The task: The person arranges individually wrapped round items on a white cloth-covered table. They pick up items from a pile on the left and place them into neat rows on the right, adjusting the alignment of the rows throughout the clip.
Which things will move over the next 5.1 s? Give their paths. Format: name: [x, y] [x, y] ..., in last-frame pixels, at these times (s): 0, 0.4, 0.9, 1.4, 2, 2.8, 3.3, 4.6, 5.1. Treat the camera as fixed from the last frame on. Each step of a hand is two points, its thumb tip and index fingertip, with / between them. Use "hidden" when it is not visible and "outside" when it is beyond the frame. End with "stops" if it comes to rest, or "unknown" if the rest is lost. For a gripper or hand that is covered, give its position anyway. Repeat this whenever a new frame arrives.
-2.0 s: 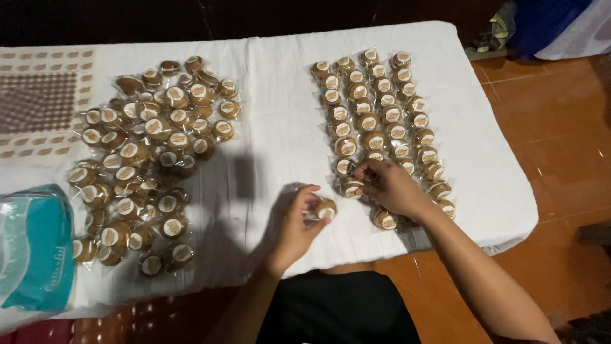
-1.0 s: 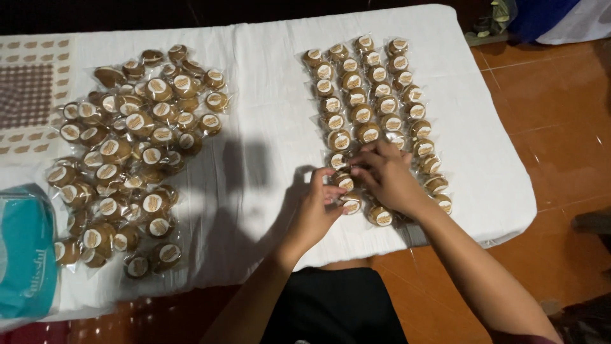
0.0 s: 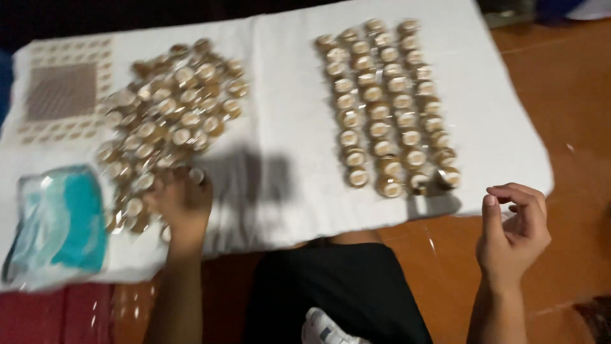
wrapped round cookie: hidden [359, 208] [367, 202] [370, 199] stops
wrapped round cookie: [237, 88] [237, 88] [237, 88] [237, 88] [237, 88] [243, 88] [293, 46] [294, 40] [297, 49]
wrapped round cookie: [232, 108] [232, 108] [232, 108] [232, 108] [232, 108] [229, 110] [256, 86] [309, 65] [310, 64]
left hand: [200, 177]/[188, 177] [367, 221]/[370, 201] [377, 210]/[369, 192] [386, 219]/[359, 177] [286, 183]/[247, 146] [241, 115]/[234, 104] [261, 101]/[253, 80] [311, 87]/[299, 57] [213, 91]/[205, 62]
right hand: [494, 194]/[493, 194] [491, 213]/[487, 214] [399, 201]/[394, 180] [397, 204]/[397, 184] [344, 172]/[355, 145] [237, 104]/[243, 76] [280, 52]/[295, 41] [289, 45]/[285, 29] [241, 79]/[239, 59]

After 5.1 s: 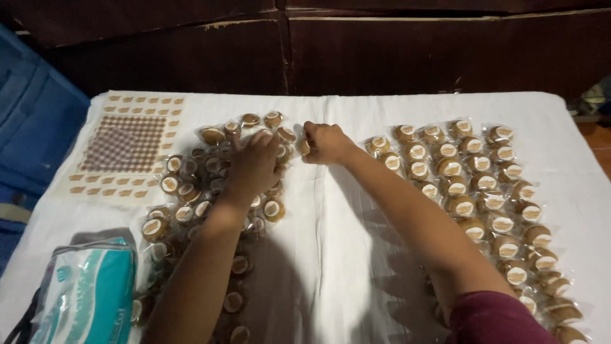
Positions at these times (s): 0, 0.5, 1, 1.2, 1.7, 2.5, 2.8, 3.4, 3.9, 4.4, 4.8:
wrapped round cookie: [305, 146] [382, 174] [396, 180] stops
wrapped round cookie: [281, 153] [349, 184] [391, 206] [392, 202] stops
wrapped round cookie: hidden hidden hidden hidden hidden hidden hidden [267, 159] [394, 175] [391, 215] [394, 222]
wrapped round cookie: hidden hidden hidden hidden hidden hidden hidden hidden [240, 189] [384, 248] [394, 246]
left hand: [277, 172]/[277, 143] [345, 197]/[345, 179] [385, 217]/[393, 196] [389, 216]/[395, 193] [390, 215]/[382, 175] [383, 212]/[360, 164] [283, 167]/[267, 126] [252, 197]/[217, 159] [253, 199]/[219, 172] [390, 265]/[373, 229] [404, 262]/[378, 225]
right hand: [307, 161]/[310, 140] [386, 191]/[386, 173] [393, 188]/[390, 173] [404, 165]/[398, 143] [389, 167]/[385, 146] [376, 150]/[368, 143] [366, 158]/[355, 136] [246, 167]/[276, 145] [396, 197]/[394, 165] [398, 229]/[389, 201] [418, 224]/[414, 200]

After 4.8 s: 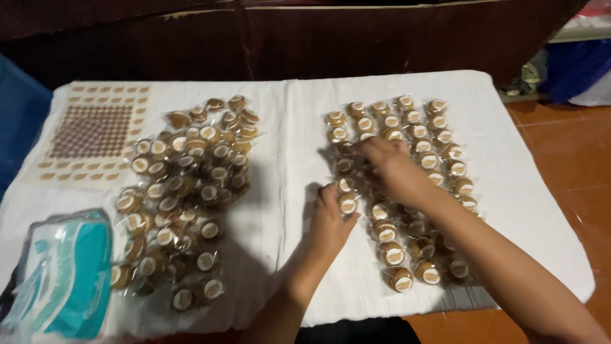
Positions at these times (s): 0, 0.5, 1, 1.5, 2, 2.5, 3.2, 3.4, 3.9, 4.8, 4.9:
wrapped round cookie: [211, 290] [211, 291] [211, 292] [297, 258] [373, 218] [351, 224] [348, 220] [349, 224] stops
wrapped round cookie: [182, 298] [182, 298] [182, 298] [189, 301] [339, 253] [359, 242] stops
wrapped round cookie: hidden hidden hidden hidden hidden hidden hidden hidden [138, 277] [352, 269] [365, 265]
wrapped round cookie: [205, 262] [205, 262] [205, 262] [205, 262] [205, 262] [205, 262] [205, 262] [205, 262] [206, 256] [386, 301] [386, 294]
left hand: [357, 217]/[333, 186] [219, 251]/[211, 248] [159, 308]/[164, 290] [200, 305]/[186, 290] [343, 266]/[336, 240] [345, 250]/[346, 218] [335, 249]/[333, 213] [310, 245]/[307, 210] [130, 273]/[136, 255] [346, 286]/[351, 263] [355, 281]/[367, 263]
right hand: [362, 179]/[357, 159] [314, 241]/[301, 214] [219, 313]/[206, 281] [300, 277]/[299, 243] [365, 233]/[375, 208] [366, 261]/[372, 236] [366, 257]/[366, 230] [362, 261]/[363, 231] [219, 285]/[213, 265] [371, 308]/[400, 304] [373, 305]/[403, 298]

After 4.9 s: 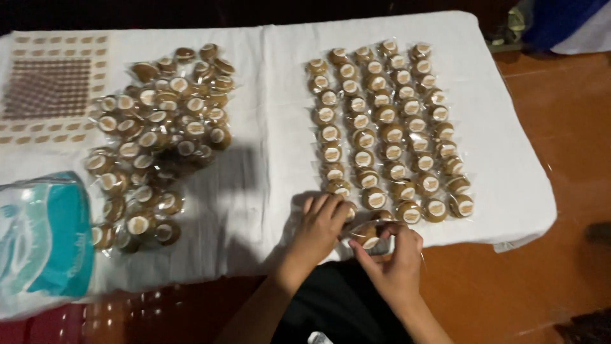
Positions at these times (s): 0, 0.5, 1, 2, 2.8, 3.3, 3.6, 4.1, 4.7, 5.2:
wrapped round cookie: [367, 236] [343, 233] [345, 232] stops
left hand: [337, 227]/[348, 208] [331, 235]/[334, 204] [332, 229]/[338, 206] [256, 252]/[252, 232] [113, 177]/[86, 162] [147, 210]/[140, 187] [206, 158]/[223, 135] [250, 172]/[255, 149] [234, 183]/[229, 158] [220, 191]/[220, 188]
right hand: [355, 246]/[383, 239] [334, 236]/[357, 235] [336, 237]/[358, 233] [332, 283]/[348, 291] unknown

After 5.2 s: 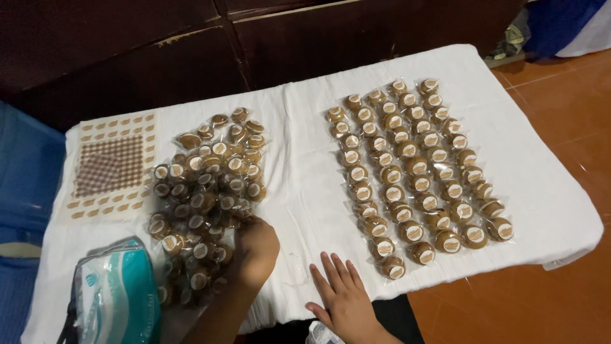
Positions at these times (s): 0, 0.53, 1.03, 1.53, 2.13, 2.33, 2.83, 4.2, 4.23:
white tablecloth: [296, 191] [292, 196] [294, 197] [285, 190] [284, 196] [285, 197] [294, 188] stops
left hand: [258, 238]/[257, 235] [178, 164]/[180, 167] [172, 150]/[161, 149] [160, 140]/[165, 151] [145, 139]/[139, 147] [147, 139]/[141, 145] [237, 148]/[245, 145] [327, 231]/[322, 192] [328, 248]/[326, 202]
right hand: [305, 305]/[310, 266] [272, 253]/[278, 234] [238, 268]/[260, 257] [240, 247]/[250, 259] [236, 251]/[249, 260] [237, 251]/[249, 260] [257, 264]/[256, 255] [375, 325]/[295, 316] [354, 327]/[297, 319]

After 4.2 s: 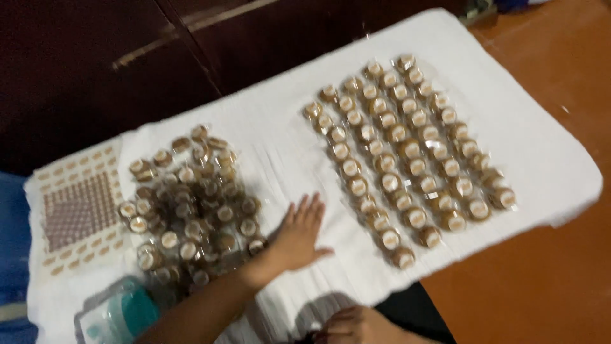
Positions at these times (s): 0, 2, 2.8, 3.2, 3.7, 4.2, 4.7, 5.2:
left hand: [334, 250]/[323, 204] [316, 99]/[310, 88] [301, 132]/[314, 104] [301, 116]/[306, 99] [305, 111]/[302, 100] [303, 132]/[290, 120] [351, 190]/[329, 167] [370, 237]/[349, 205]

